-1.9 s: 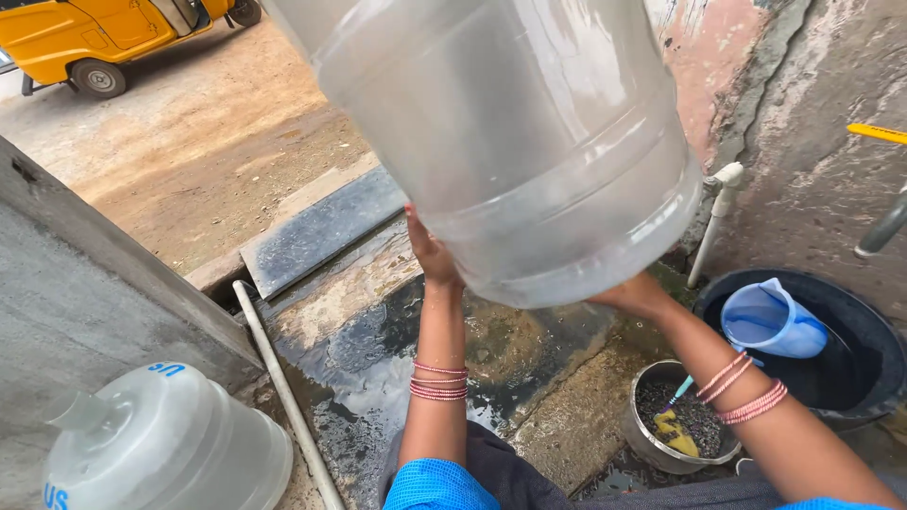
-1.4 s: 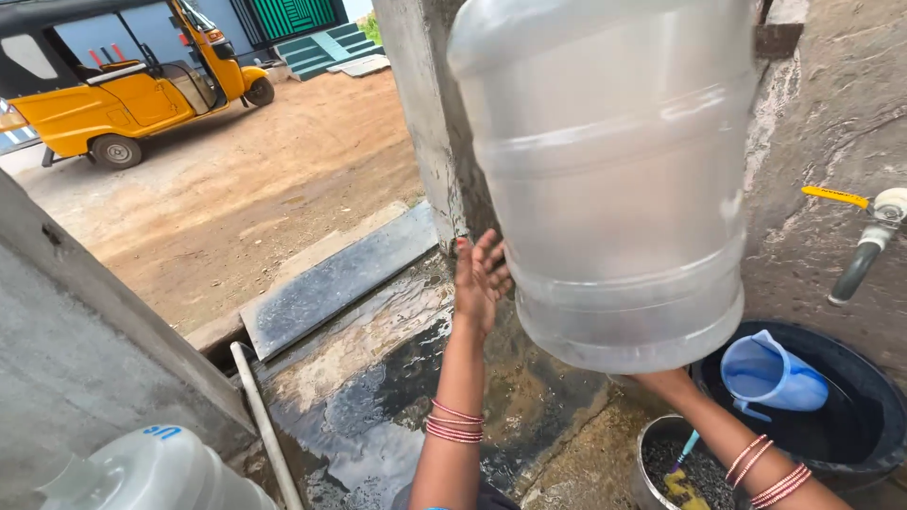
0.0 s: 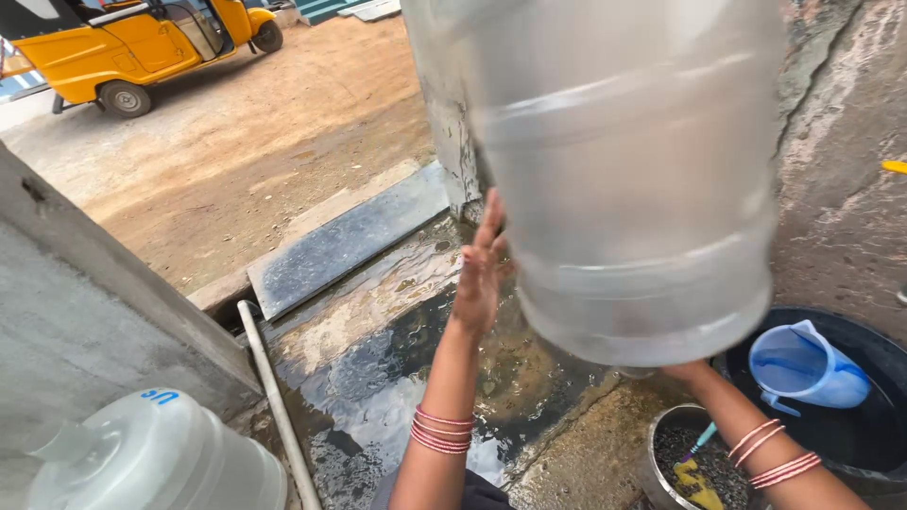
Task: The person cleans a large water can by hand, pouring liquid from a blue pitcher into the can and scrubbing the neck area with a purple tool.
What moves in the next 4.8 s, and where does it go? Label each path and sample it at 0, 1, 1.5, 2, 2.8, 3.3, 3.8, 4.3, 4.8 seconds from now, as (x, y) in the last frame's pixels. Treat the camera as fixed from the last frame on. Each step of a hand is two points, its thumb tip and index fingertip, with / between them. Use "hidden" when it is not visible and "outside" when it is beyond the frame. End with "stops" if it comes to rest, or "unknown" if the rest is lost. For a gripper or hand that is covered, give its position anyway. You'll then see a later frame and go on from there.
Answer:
clear plastic water can: (631, 170) (632, 166) (668, 195) (515, 180) (600, 197) (514, 188) (640, 167) (647, 192) (483, 207)
left hand: (467, 250)/(487, 197) (375, 245)/(431, 196) (412, 237)/(471, 195) (407, 250)/(424, 208) (429, 247)/(446, 197) (371, 249)/(413, 199) (409, 237)/(403, 179) (436, 244)/(450, 172) (375, 255)/(411, 217)
right hand: (614, 343)/(615, 314) (613, 336)/(622, 304) (635, 332)/(647, 305) (594, 335)/(601, 304) (618, 335)/(628, 309) (591, 341)/(596, 312) (604, 338)/(607, 315) (611, 346)/(620, 310) (571, 366)/(577, 329)

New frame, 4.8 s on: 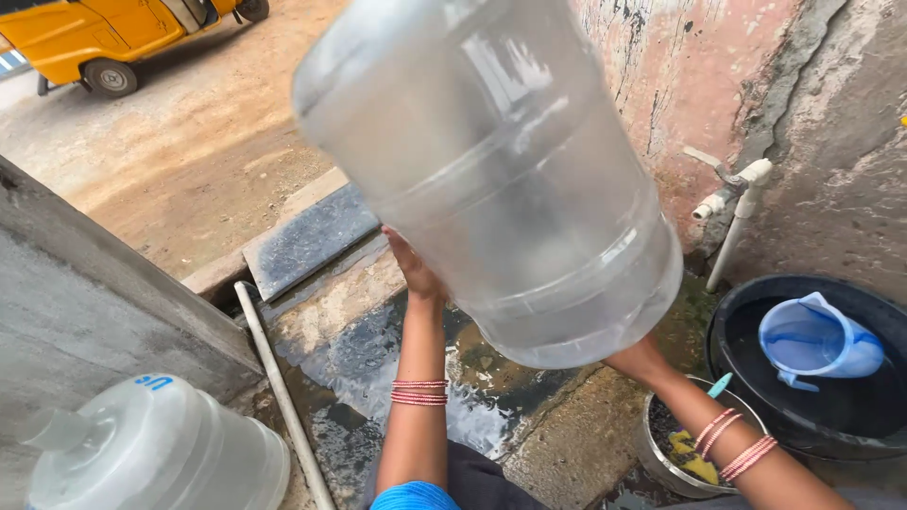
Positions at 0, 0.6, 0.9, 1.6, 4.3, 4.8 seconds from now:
clear plastic water can: (496, 177) (517, 194) (704, 193) (623, 150) hidden hidden
left hand: (382, 224)/(420, 185) (393, 229)/(408, 207) (468, 231)/(506, 193) (421, 221)/(450, 189) outside outside
right hand: (580, 345)/(587, 308) (574, 353)/(583, 321) (611, 327)/(626, 300) (603, 300)/(616, 272) unknown

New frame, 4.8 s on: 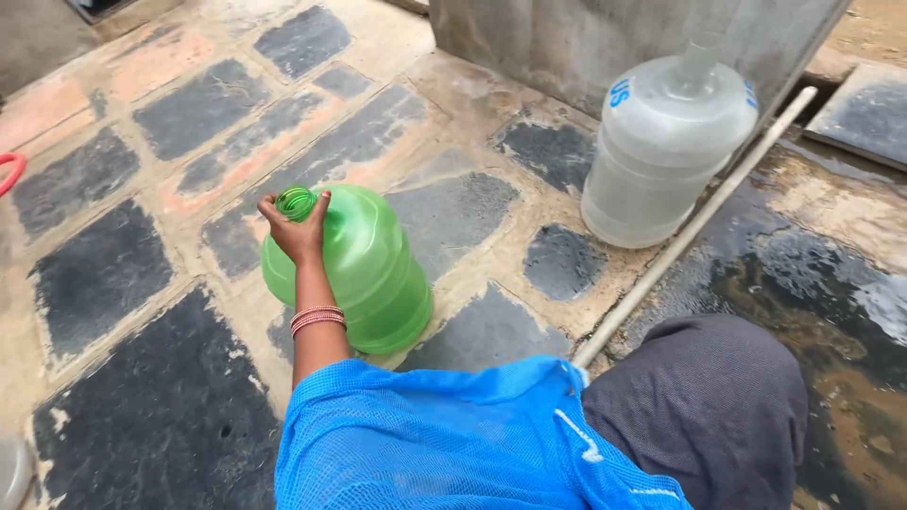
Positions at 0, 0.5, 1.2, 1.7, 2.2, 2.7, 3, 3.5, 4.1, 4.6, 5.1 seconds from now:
green plastic water can: (351, 269) (558, 208) outside outside outside outside outside outside outside outside outside
left hand: (326, 193)/(279, 198) (599, 164)/(575, 125) outside outside outside outside outside outside outside outside outside

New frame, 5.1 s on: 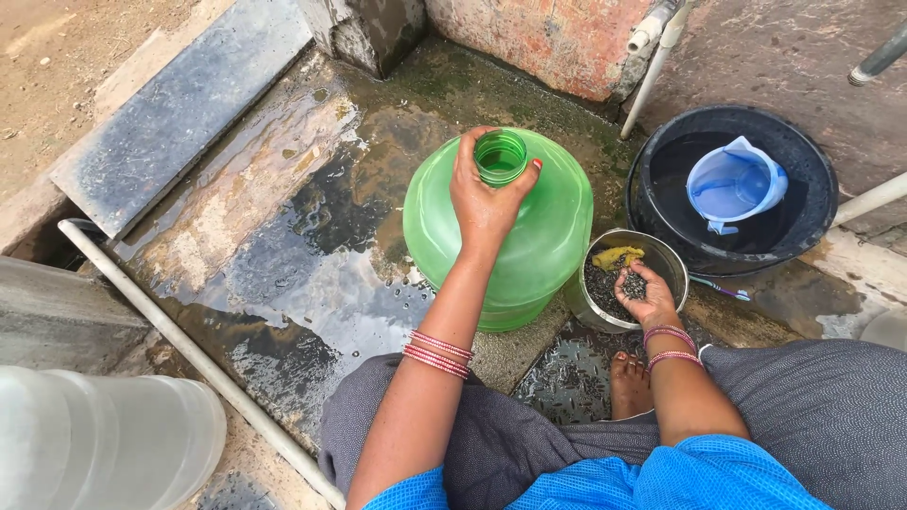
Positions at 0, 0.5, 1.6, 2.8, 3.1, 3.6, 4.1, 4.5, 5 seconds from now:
green plastic water can: (497, 227) (494, 233) (494, 254) (508, 244) (496, 220) (512, 204) (532, 208) (525, 226) (521, 251)
handful of dark gravel: (633, 285) (635, 286) (565, 115) (608, 121) hidden hidden hidden hidden hidden
handful of dark gravel: hidden hidden hidden hidden hidden hidden (601, 285) (635, 270) (637, 152)
left hand: (535, 162)/(496, 135) (536, 162)/(498, 133) (477, 161)/(513, 140) (493, 159)/(534, 139) (476, 134)/(521, 117) (491, 140)/(522, 122) (502, 143)/(530, 128) (496, 156)/(525, 137) (493, 174)/(525, 149)
right hand: (632, 258)/(633, 256) (632, 259)/(636, 256) (583, 72)/(562, 76) (635, 96)/(624, 100) (640, 226)/(631, 230) (592, 315)/(618, 291) (598, 270)/(595, 265) (643, 251)/(632, 248) (656, 129)/(643, 119)

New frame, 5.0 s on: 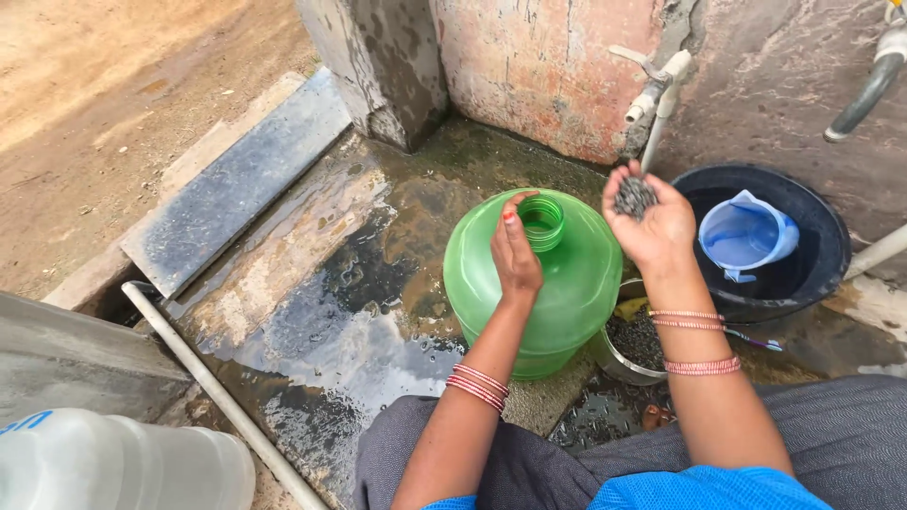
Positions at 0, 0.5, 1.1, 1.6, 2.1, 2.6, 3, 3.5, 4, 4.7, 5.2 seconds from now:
green plastic water can: (533, 280) (523, 281) (519, 285) (526, 276) (517, 254) (527, 250) (528, 258) (523, 275) (520, 284) (524, 283) (534, 251)
handful of dark gravel: (633, 197) (568, 173) (550, 181) hidden hidden hidden hidden hidden hidden hidden hidden
handful of dark gravel: hidden hidden hidden hidden hidden hidden (637, 324) (655, 256) (573, 162) (595, 173) hidden
left hand: (505, 214)/(532, 195) (508, 210)/(530, 191) (515, 213)/(534, 189) (513, 212)/(539, 191) (499, 200)/(526, 183) (500, 197)/(528, 180) (507, 200)/(532, 181) (505, 204)/(530, 186) (510, 208)/(533, 187) (515, 213)/(541, 192) (509, 188)/(535, 173)
right hand: (648, 177)/(636, 169) (586, 139)/(562, 147) (562, 155)/(538, 169) (661, 161)/(651, 160) (611, 332)/(618, 320) (598, 344)/(597, 340) (625, 301)/(623, 300) (671, 242)/(662, 238) (590, 124)/(568, 139) (621, 141)/(606, 157) (637, 314)/(647, 313)

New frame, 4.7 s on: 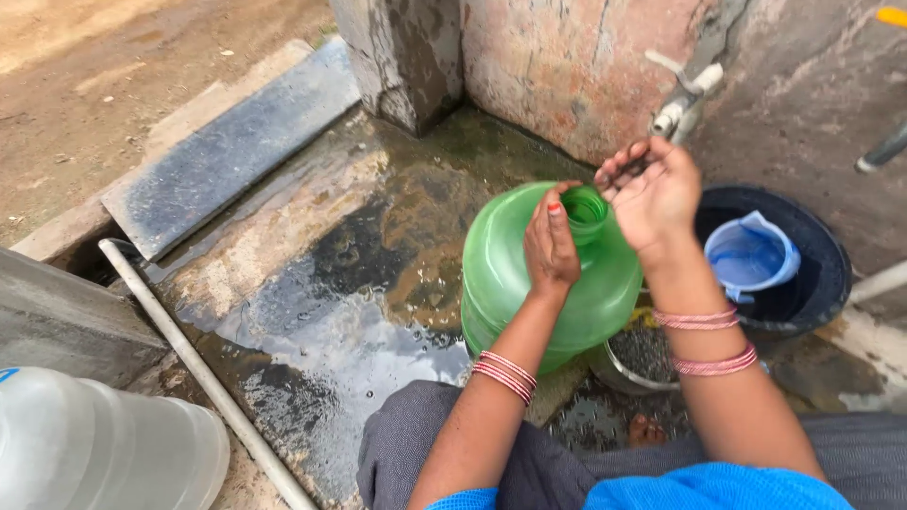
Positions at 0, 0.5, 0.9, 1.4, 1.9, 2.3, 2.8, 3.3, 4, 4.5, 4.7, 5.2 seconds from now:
green plastic water can: (550, 276) (562, 245) (578, 223) (596, 205) (581, 277) (573, 333) (575, 326) (559, 319) (559, 305) (549, 275) (544, 268) (526, 269)
purple and teal toothbrush: (732, 339) (732, 339) (732, 339) (744, 339) (736, 391) (754, 294) (609, 288) (613, 257) (607, 249) (588, 254) (602, 248) (573, 247)
left hand: (551, 203)/(573, 184) (546, 177)/(568, 164) (554, 159)/(567, 151) (563, 145)/(575, 141) (591, 190)/(591, 180) (609, 249)/(606, 230) (631, 316)/(604, 243) (583, 279)/(561, 225) (597, 260)/(575, 205) (586, 258)/(572, 198) (590, 246)/(574, 206) (578, 238)/(562, 203)
right hand: (660, 139)/(643, 154) (636, 315)/(646, 314) (702, 361)/(713, 365) (715, 333)/(720, 339) (741, 408)/(746, 411) (745, 276)/(733, 275) (582, 250)/(586, 246) (589, 216)/(594, 214) (577, 222)/(582, 220) (562, 225)/(569, 220) (584, 203)/(585, 209) (558, 196)/(567, 204)

